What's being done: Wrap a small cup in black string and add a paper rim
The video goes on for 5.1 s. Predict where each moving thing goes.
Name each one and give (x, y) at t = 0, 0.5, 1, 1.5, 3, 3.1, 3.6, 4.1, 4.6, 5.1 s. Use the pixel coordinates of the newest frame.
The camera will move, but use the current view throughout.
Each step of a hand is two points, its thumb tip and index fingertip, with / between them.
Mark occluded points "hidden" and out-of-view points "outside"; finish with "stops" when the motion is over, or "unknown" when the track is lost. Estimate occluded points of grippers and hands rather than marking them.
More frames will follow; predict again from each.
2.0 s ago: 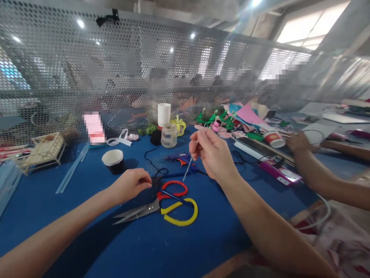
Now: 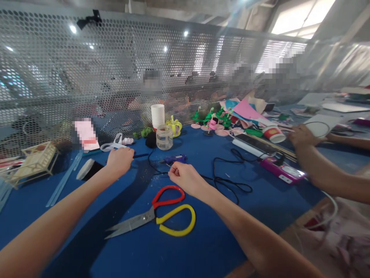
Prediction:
small cup wrapped in black string: (90, 171) (81, 200) stops
blue-handled pliers: (132, 157) (125, 160) (117, 167) stops
thin metal wire: (172, 168) (174, 162) (165, 173) (160, 180) (161, 180) (162, 180) (161, 178) (159, 182) stops
black string: (156, 168) (156, 168) (158, 179) (160, 187) (159, 182) (159, 182) (155, 181) stops
left hand: (132, 156)/(132, 156) (127, 167)/(130, 165) (154, 183)/(156, 179) (161, 184)/(159, 186) (157, 189)/(157, 182) (154, 187)/(157, 181) (150, 178)/(151, 179) (154, 182)/(155, 180) (145, 174)/(148, 171) (144, 173)/(147, 171)
right hand: (171, 174)/(172, 177) (169, 168)/(173, 174) (160, 180)/(165, 183) (157, 188)/(162, 190) (157, 185)/(159, 188) (159, 185)/(160, 188) (157, 186)/(157, 189) (152, 190)/(151, 185) (154, 193)/(157, 194) (152, 190)/(153, 195)

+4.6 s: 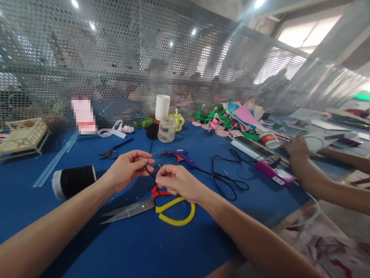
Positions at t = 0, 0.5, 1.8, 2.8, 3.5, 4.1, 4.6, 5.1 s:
thin metal wire: (161, 169) (162, 169) (145, 149) (144, 155) stops
blue hot glue gun: (179, 155) (179, 155) (175, 145) (181, 155) stops
left hand: (148, 160)/(151, 157) (146, 160)/(149, 157) (147, 155)/(147, 160) (144, 163)/(144, 167) (144, 164)/(144, 167) (144, 164)/(144, 168) (141, 161)/(144, 165) (140, 161)/(144, 166)
right hand: (156, 179)/(159, 181) (155, 176)/(155, 182) (180, 153)/(180, 149) (171, 162)/(175, 170) (171, 161)/(178, 172) (172, 161)/(178, 173) (171, 162)/(180, 174) (172, 161)/(178, 172)

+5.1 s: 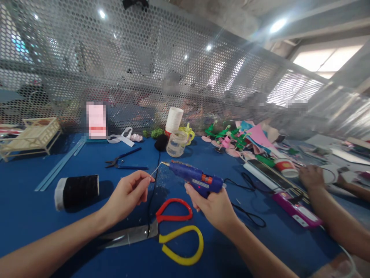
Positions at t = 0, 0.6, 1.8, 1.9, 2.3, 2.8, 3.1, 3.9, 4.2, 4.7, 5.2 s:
thin metal wire: (154, 172) (154, 172) (155, 171) (155, 171) (154, 172) (155, 171) (150, 167) (159, 174) (161, 177) (175, 185) (169, 185)
black string: (153, 192) (153, 192) (153, 193) (153, 193) (153, 192) (152, 194) (152, 194) (152, 194) (152, 194) (153, 206) (158, 179)
blue hot glue gun: (196, 177) (197, 175) (197, 174) (197, 174) (196, 176) (193, 175) (196, 167) (188, 176) (194, 179) stops
left hand: (150, 178)/(153, 184) (150, 179)/(153, 182) (150, 177)/(153, 182) (150, 177)/(153, 182) (150, 177)/(152, 182) (151, 177)/(153, 183) (149, 174)/(151, 181) (156, 185)/(157, 185) (162, 192)/(159, 194) (147, 215)/(149, 222) (153, 186)/(151, 189)
right hand: (186, 184)/(191, 198) (188, 183)/(193, 198) (188, 182)/(194, 199) (188, 183)/(194, 200) (186, 185)/(192, 197) (186, 184)/(186, 194) (189, 177)/(191, 187) (189, 173)/(189, 176) (157, 189)/(152, 186) (173, 180)/(168, 179) (170, 194)/(168, 190)

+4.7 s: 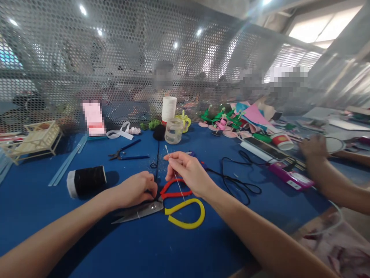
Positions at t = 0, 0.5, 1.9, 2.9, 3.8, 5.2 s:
thin metal wire: (172, 164) (167, 165) (164, 171) (163, 174) (163, 173) (162, 178)
black string: (157, 189) (158, 164) (160, 172) (159, 174) (160, 173) (157, 175)
left hand: (151, 195)/(153, 200) (152, 166)/(151, 169) (156, 170)/(157, 171) (157, 168)/(154, 172) (157, 168)/(155, 172) (152, 167)/(154, 169)
right hand: (169, 159)/(166, 160) (168, 172)/(166, 169) (168, 173)/(163, 172) (163, 176)/(163, 177) (165, 176)/(163, 176) (161, 179)/(162, 184)

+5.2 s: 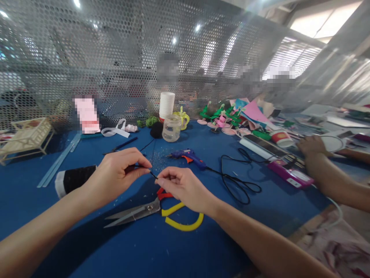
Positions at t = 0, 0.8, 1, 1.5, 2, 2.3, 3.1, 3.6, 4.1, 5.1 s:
thin metal wire: (158, 179) (161, 175) (158, 181) (157, 185) (160, 175) (158, 181) (159, 175) (157, 188) (162, 172) (162, 173)
black string: (153, 175) (155, 174) (154, 178) (151, 180) (155, 177) (155, 180) (156, 175) (154, 186) (159, 172) (159, 174)
left hand: (147, 167)/(149, 169) (148, 170)/(147, 176) (149, 170)/(148, 177) (147, 169)/(147, 175) (149, 174)/(148, 180) (150, 175)/(148, 182) (151, 176)/(150, 181) (151, 176)/(151, 183) (154, 176)/(153, 180) (156, 177)/(154, 183)
right hand: (157, 180)/(158, 185) (163, 176)/(159, 181) (161, 182)/(157, 189) (160, 185)/(158, 193) (162, 178)/(160, 183) (162, 183)/(159, 190) (161, 178)/(160, 182) (160, 190)/(158, 198) (163, 175)/(162, 180) (163, 175)/(163, 180)

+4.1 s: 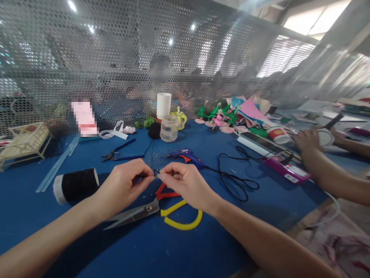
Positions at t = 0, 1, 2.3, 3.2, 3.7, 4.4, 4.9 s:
thin metal wire: (159, 173) (159, 174) (156, 190) (159, 179) (157, 188) (157, 188) (160, 180)
black string: (156, 173) (156, 175) (154, 187) (155, 177) (155, 185) (155, 186) (158, 181)
left hand: (152, 177)/(151, 181) (153, 178)/(151, 184) (152, 178)/(150, 185) (153, 177)/(150, 183) (153, 178)/(152, 185) (154, 179)/(152, 186) (155, 182)/(154, 190)
right hand: (160, 175)/(160, 180) (160, 176)/(160, 181) (159, 190)/(160, 197) (159, 181)/(160, 187) (160, 190)/(160, 197) (160, 191)/(161, 200) (163, 183)/(160, 190)

